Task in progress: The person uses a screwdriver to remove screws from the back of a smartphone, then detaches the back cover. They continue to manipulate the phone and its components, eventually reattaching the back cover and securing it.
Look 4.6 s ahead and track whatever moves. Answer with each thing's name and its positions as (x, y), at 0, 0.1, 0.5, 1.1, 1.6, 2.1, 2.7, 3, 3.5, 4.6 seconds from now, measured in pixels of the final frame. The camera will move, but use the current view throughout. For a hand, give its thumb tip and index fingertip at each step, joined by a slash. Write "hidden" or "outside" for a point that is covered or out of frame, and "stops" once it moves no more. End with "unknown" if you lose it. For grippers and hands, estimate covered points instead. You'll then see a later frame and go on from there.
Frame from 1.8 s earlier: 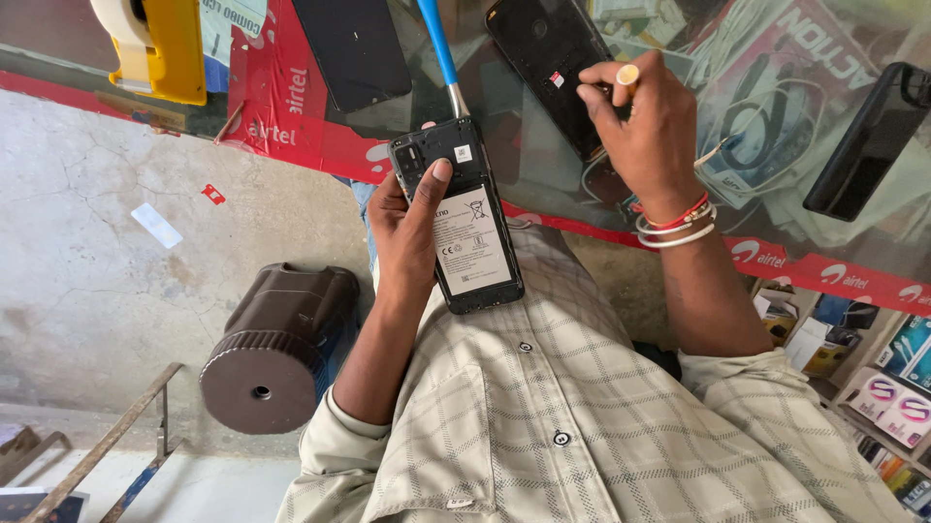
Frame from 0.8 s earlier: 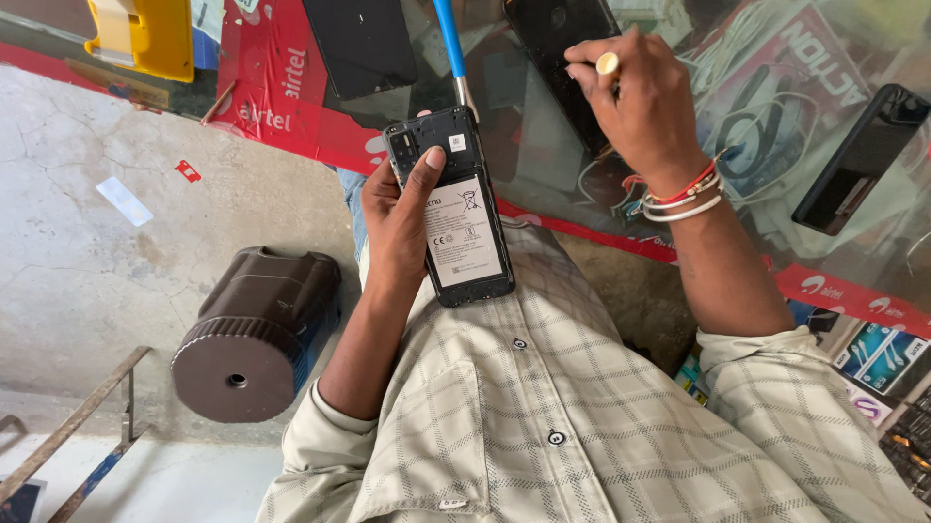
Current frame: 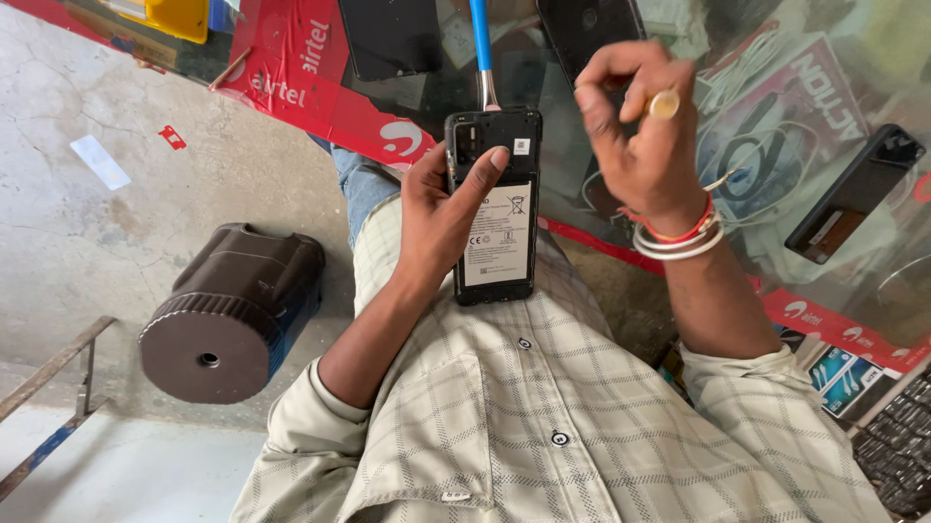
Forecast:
gold precision screwdriver: (658, 110) (618, 157) (598, 172) (625, 124) (597, 119) (534, 128) (522, 119) (521, 121) (525, 121) (663, 92)
left hand: (499, 158)/(502, 149) (510, 160)/(509, 142) (526, 171)/(513, 174) (516, 164)/(519, 158) (514, 168)/(519, 162) (487, 149)/(485, 144) (488, 159)/(491, 164) (492, 158)/(493, 165) (493, 156)/(496, 158) (479, 151)/(485, 151)
right hand: (587, 92)/(631, 98) (538, 131)/(594, 137) (515, 141)/(570, 149) (592, 133)/(710, 63) (566, 131)/(680, 72) (505, 131)/(544, 89) (489, 126)/(521, 75) (504, 139)/(520, 83) (489, 157)/(523, 85) (625, 84)/(658, 86)

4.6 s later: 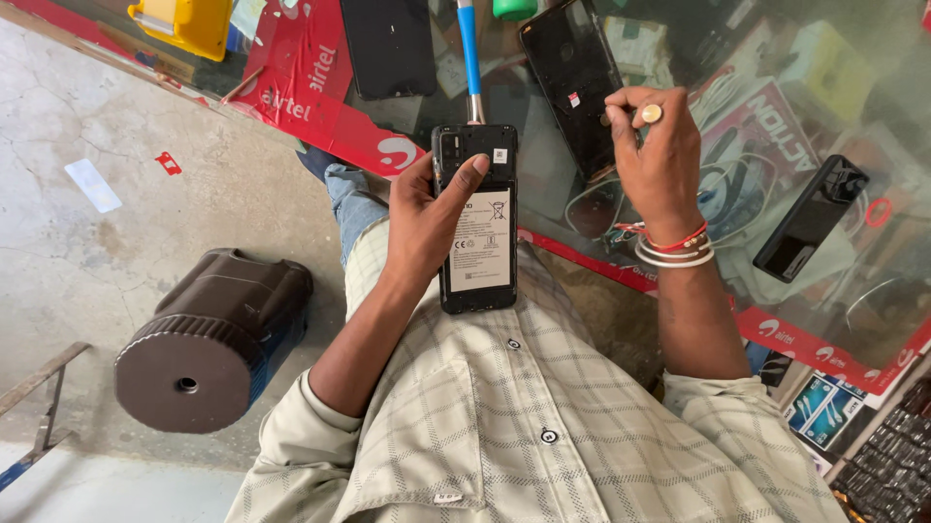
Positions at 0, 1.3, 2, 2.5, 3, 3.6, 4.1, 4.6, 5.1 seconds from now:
opened black smartphone with exposed white battery: (477, 219) (485, 219) (477, 211) (481, 214) (443, 171) (416, 135) stops
gold precision screwdriver: (647, 116) (606, 202) (613, 173) (595, 177) (526, 122) (475, 70) (486, 64) (479, 66) (475, 62)
left hand: (480, 162)/(485, 164) (492, 159)/(497, 154) (476, 149)/(482, 160) (481, 153)/(486, 165) (430, 110)/(433, 93) (390, 74)/(400, 82) (382, 74)/(393, 80) (383, 74)/(395, 75) (392, 77)/(403, 82)
right hand: (613, 108)/(642, 111) (528, 180)/(583, 187) (605, 171)/(648, 136) (575, 177)/(621, 142) (481, 126)/(523, 95) (439, 75)/(463, 41) (462, 76)/(487, 45) (459, 78)/(482, 52) (441, 62)/(462, 26)

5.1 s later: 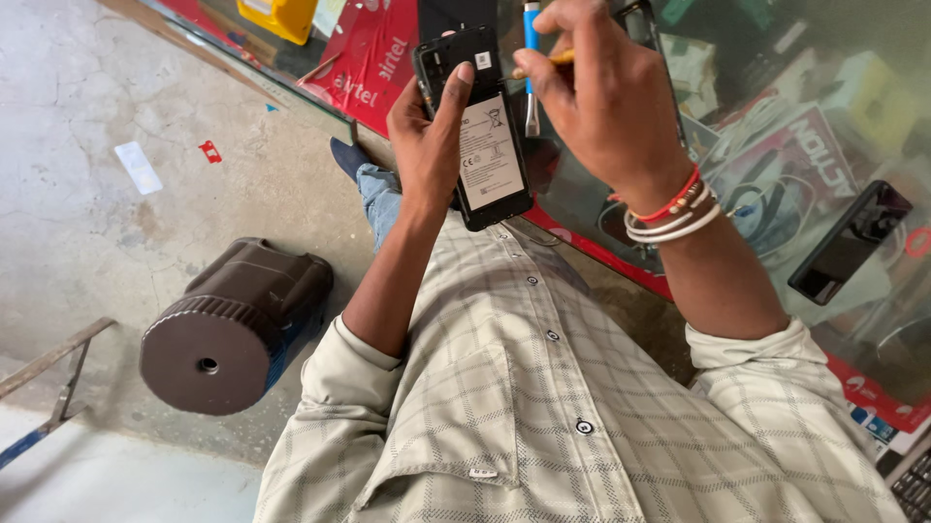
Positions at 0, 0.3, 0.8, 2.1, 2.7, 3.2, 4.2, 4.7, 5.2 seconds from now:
opened black smartphone with exposed white battery: (476, 129) (472, 135) (480, 137) (516, 163) (523, 161) (567, 205) (565, 211) (566, 204) (551, 196)
gold precision screwdriver: (556, 60) (549, 65) (556, 68) (665, 71) (647, 69) (622, 148) (639, 159) (732, 133) (669, 130)
left hand: (461, 71)/(468, 78) (457, 73)/(463, 79) (468, 64)/(473, 73) (526, 162)/(496, 125) (530, 166)/(511, 113) (570, 220)/(562, 141) (571, 225)/(555, 145) (566, 220)/(552, 142) (556, 210)/(537, 133)
right hand: (521, 58)/(551, 23) (526, 84)/(547, 28) (523, 76)/(552, 16) (642, 64)/outside (644, 53)/outside (568, 148)/(634, 60) (578, 155)/(648, 35) (742, 118)/(841, 99) (608, 143)/(778, 115)

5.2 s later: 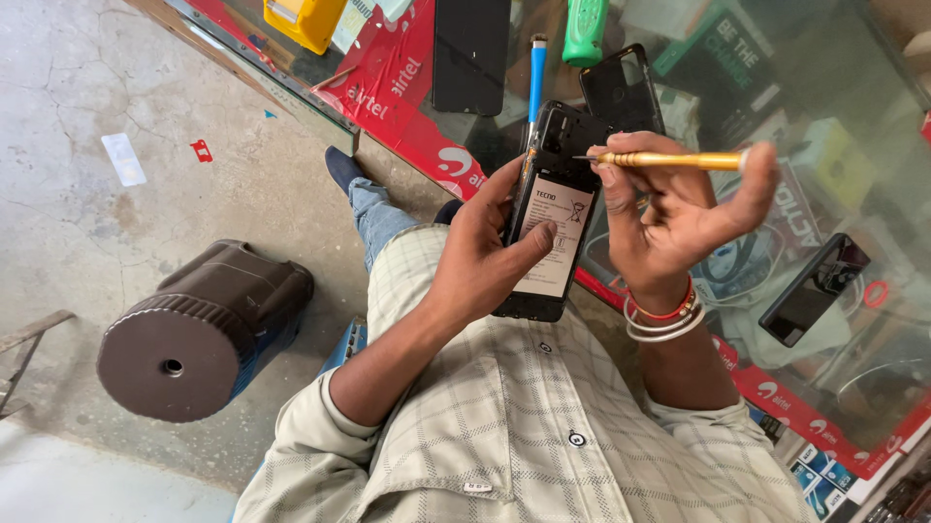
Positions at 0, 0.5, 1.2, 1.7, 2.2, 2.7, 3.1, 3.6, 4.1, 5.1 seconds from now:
opened black smartphone with exposed white battery: (551, 214) (553, 213) (543, 208) (537, 207) (528, 202) (536, 210) (537, 213) (496, 195) (498, 191) (538, 207)
gold precision screwdriver: (666, 160) (641, 159) (617, 183) (615, 168) (603, 170) (608, 165) (612, 165) (686, 124) (636, 115) (636, 152)
left hand: (556, 227)/(541, 155) (559, 228)/(545, 153) (543, 225)/(529, 151) (538, 221)/(519, 149) (527, 217)/(508, 148) (537, 223)/(518, 151) (537, 224)/(519, 155) (500, 201)/(480, 141) (498, 199)/(479, 138) (542, 220)/(525, 153)
right hand: (608, 168)/(763, 153) (586, 170)/(741, 149) (598, 173)/(678, 167) (599, 146)/(635, 126) (587, 177)/(613, 150) (575, 170)/(632, 116) (579, 173)/(640, 119) (647, 129)/(720, 59) (625, 110)/(667, 49) (613, 159)/(657, 105)

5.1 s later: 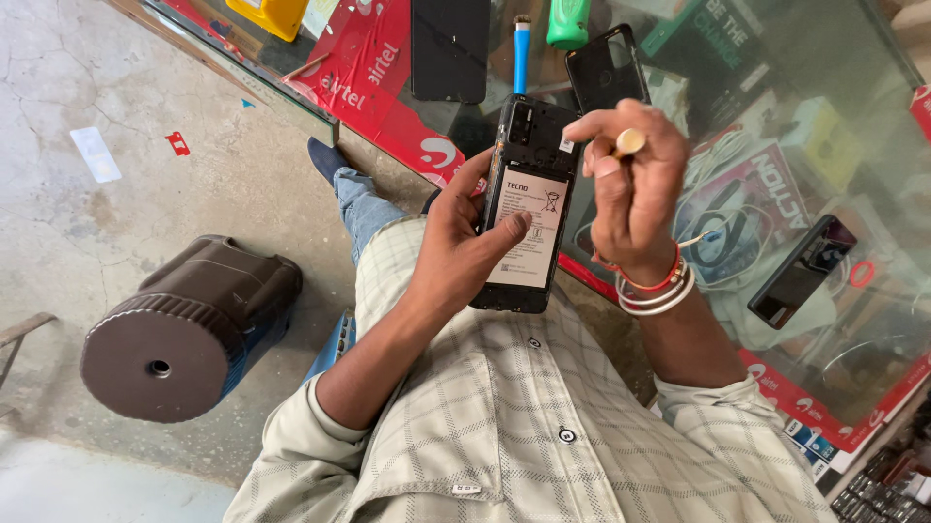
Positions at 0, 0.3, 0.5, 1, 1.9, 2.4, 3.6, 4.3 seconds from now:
opened black smartphone with exposed white battery: (525, 205) (529, 206) (530, 207) (503, 188) (491, 184) (474, 186) (548, 221) (557, 226)
gold precision screwdriver: (623, 148) (624, 147) (614, 149) (588, 155) (571, 171) (684, 120) (718, 176) (718, 176)
left hand: (529, 218)/(510, 149) (535, 220)/(516, 151) (536, 220)/(519, 152) (502, 213)/(477, 143) (494, 204)/(463, 133) (480, 193)/(449, 129) (550, 240)/(531, 165) (559, 239)/(547, 169)
right hand: (599, 155)/(643, 100) (614, 152)/(702, 123) (599, 149)/(687, 118) (593, 157)/(633, 121) (555, 183)/(569, 149) (640, 130)/(681, 135) (608, 152)/(691, 160) (618, 161)/(674, 168)

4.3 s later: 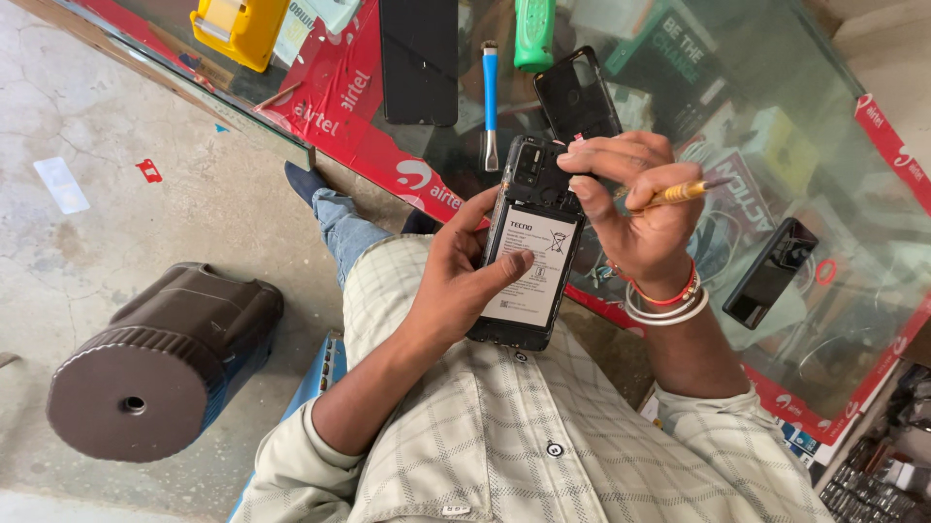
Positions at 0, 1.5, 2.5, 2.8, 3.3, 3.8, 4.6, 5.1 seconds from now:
opened black smartphone with exposed white battery: (528, 244) (517, 262) (517, 256) (521, 266) (513, 254) (513, 251) (469, 225) (483, 220)
gold precision screwdriver: (672, 193) (624, 220) (590, 154) (586, 175) (575, 155) (571, 151) (584, 138) (615, 130)
left hand: (530, 258)/(515, 189) (519, 271)/(507, 205) (513, 265)/(504, 203) (522, 267)/(512, 204) (515, 258)/(501, 198) (517, 255)/(504, 195) (467, 232)/(446, 175) (482, 227)/(464, 170)
right hand: (579, 182)/(632, 186) (610, 220)/(651, 196) (546, 180)/(632, 123) (562, 196)/(636, 141) (558, 184)/(630, 117) (543, 174)/(621, 113) (563, 138)/(631, 75) (573, 138)/(670, 70)

